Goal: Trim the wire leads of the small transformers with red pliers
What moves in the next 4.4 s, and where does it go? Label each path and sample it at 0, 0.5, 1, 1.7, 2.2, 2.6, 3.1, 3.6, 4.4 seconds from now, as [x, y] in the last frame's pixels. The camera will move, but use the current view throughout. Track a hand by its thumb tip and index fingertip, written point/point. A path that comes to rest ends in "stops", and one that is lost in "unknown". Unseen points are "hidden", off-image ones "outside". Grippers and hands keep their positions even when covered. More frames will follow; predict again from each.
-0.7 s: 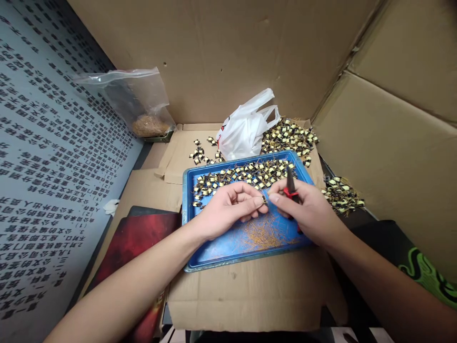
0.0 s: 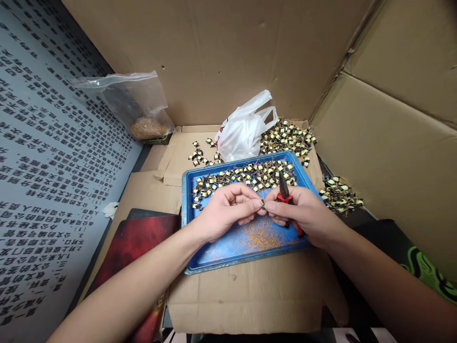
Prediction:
red-handled pliers: [286, 197] [286, 197] [291, 197] [276, 189] [276, 193] [280, 192] [280, 193] [283, 193] [278, 192]
small yellow and black transformer: [262, 204] [262, 205] [266, 216] [242, 182] [237, 184] [240, 187] [250, 190] [253, 189] [243, 185]
left hand: [265, 204]/[260, 205] [267, 206]/[259, 208] [271, 216]/[266, 215] [250, 191]/[236, 177] [250, 193]/[235, 179] [252, 195]/[237, 181] [256, 192]/[262, 188] [258, 194]/[257, 184] [249, 188]/[242, 182]
right hand: [264, 207]/[270, 212] [263, 206]/[270, 212] [264, 208]/[273, 217] [275, 195]/[263, 180] [274, 201]/[265, 185] [276, 198]/[268, 186] [277, 201]/[268, 188] [280, 201]/[270, 188] [275, 199]/[266, 187]

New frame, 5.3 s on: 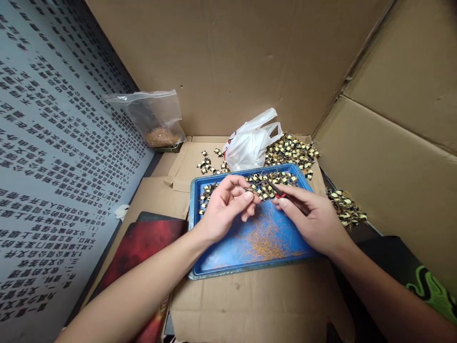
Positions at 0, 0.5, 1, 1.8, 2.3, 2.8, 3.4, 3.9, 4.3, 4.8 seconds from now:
red-handled pliers: [284, 196] [279, 202] [276, 200] [281, 200] [280, 203] [279, 203] [279, 203] [290, 191] [278, 204] [277, 203]
small yellow and black transformer: [249, 191] [249, 190] [253, 192] [252, 194] [252, 192] [252, 189] [253, 191] [257, 202] [251, 192] [255, 195]
left hand: [255, 196]/[247, 189] [254, 192]/[245, 187] [256, 198]/[252, 192] [256, 197]/[247, 194] [255, 194]/[247, 192] [253, 192]/[245, 191] [256, 195]/[247, 193] [260, 207]/[251, 202] [254, 194]/[247, 191] [258, 204]/[251, 199]
right hand: [280, 199]/[272, 186] [276, 209]/[267, 194] [277, 203]/[266, 194] [280, 204]/[270, 192] [278, 209]/[268, 194] [277, 210]/[267, 194] [278, 210]/[268, 194] [287, 196]/[278, 186] [277, 211]/[267, 195] [278, 206]/[268, 194]

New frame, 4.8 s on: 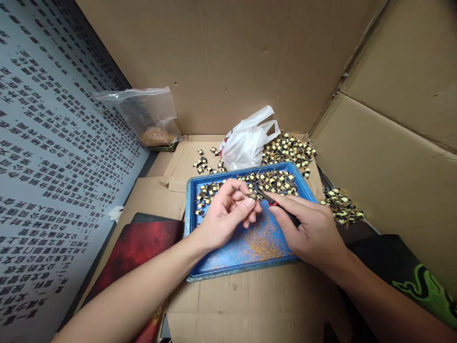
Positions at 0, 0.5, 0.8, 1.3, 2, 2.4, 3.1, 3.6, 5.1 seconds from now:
red-handled pliers: [274, 203] [276, 198] [274, 202] [272, 202] [275, 201] [300, 208] [289, 202] [288, 202] [288, 207]
small yellow and black transformer: [252, 195] [256, 204] [199, 156] [210, 157] [214, 162] [257, 198] [267, 207] [266, 207] hidden
left hand: [255, 204]/[248, 199] [256, 213]/[254, 192] [209, 166]/[197, 151] [211, 166]/[209, 151] [218, 169]/[217, 157] [260, 199]/[267, 198] [270, 203]/[274, 222] [268, 206]/[275, 226] [217, 160]/[205, 149]
right hand: [276, 206]/[265, 194] [273, 203]/[266, 192] [271, 204]/[264, 196] [272, 209]/[265, 201] [274, 207]/[267, 201] [276, 212]/[274, 202] [271, 207]/[269, 204] [270, 208]/[268, 206] [273, 207]/[267, 202]

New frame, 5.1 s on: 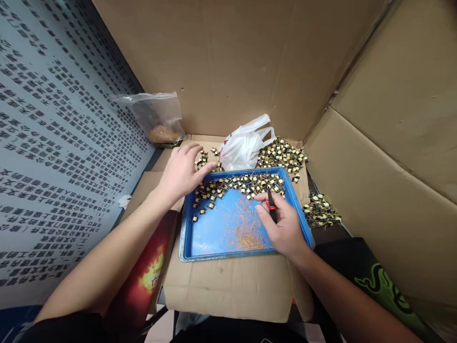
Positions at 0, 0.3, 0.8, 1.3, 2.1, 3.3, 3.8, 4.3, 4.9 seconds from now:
red-handled pliers: [272, 207] [268, 205] [254, 193] [260, 183] [261, 190] stops
small yellow and black transformer: hidden hidden hidden [244, 182] [242, 190] [242, 194] [242, 194] [244, 196] [243, 193]
left hand: [215, 161]/[206, 150] [218, 209]/[204, 204] [209, 199]/[206, 198] [247, 184]/[243, 188] [240, 194]/[240, 193] [242, 194]/[239, 207] [242, 195]/[240, 205] [243, 197]/[240, 210] [243, 193]/[238, 206]
right hand: [259, 206]/[254, 201] [255, 204]/[251, 198] [242, 194]/[240, 187] [250, 184]/[247, 174] [246, 194]/[244, 187] [242, 199]/[246, 199] [246, 194]/[250, 197] [246, 196]/[251, 200] [244, 196]/[249, 197]

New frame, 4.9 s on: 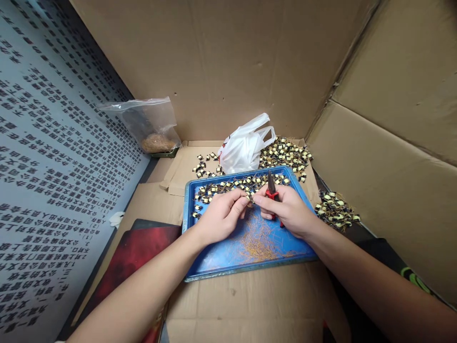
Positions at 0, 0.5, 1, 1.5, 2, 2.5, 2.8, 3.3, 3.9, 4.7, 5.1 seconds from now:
small yellow and black transformer: [251, 198] [252, 200] [251, 202] [252, 202] [252, 203] [252, 200] [252, 201] [252, 201] [251, 198] [251, 200] [238, 185]
left hand: [251, 199]/[246, 214] [253, 200]/[247, 215] [254, 199]/[247, 215] [255, 203]/[247, 217] [256, 205]/[248, 218] [253, 203]/[246, 214] [253, 204]/[245, 215] [254, 206]/[244, 216] [251, 200]/[243, 211] [254, 204]/[246, 213] [237, 186]/[245, 188]
right hand: [253, 201]/[258, 203] [250, 202]/[260, 205] [251, 204]/[260, 207] [253, 204]/[261, 207] [252, 207]/[262, 207] [259, 199]/[257, 203] [260, 200]/[257, 203] [259, 203]/[258, 205] [259, 200]/[256, 203] [258, 203]/[259, 207] [260, 191]/[253, 189]

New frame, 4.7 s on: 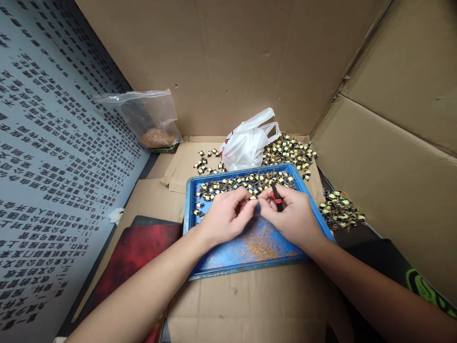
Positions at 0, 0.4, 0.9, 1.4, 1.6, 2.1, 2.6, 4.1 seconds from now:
red-handled pliers: [277, 199] [276, 189] [258, 195] stops
small yellow and black transformer: [254, 198] [241, 183] [239, 184] [240, 184] [241, 185] [239, 184] [240, 184] [238, 181]
left hand: [257, 202]/[249, 212] [241, 184]/[248, 186] [236, 184]/[244, 185] unknown
right hand: [262, 202]/[262, 206] [265, 189]/[257, 187] [260, 199]/[252, 192] [263, 198]/[252, 191] [262, 199]/[251, 193] [263, 199]/[252, 192] stops

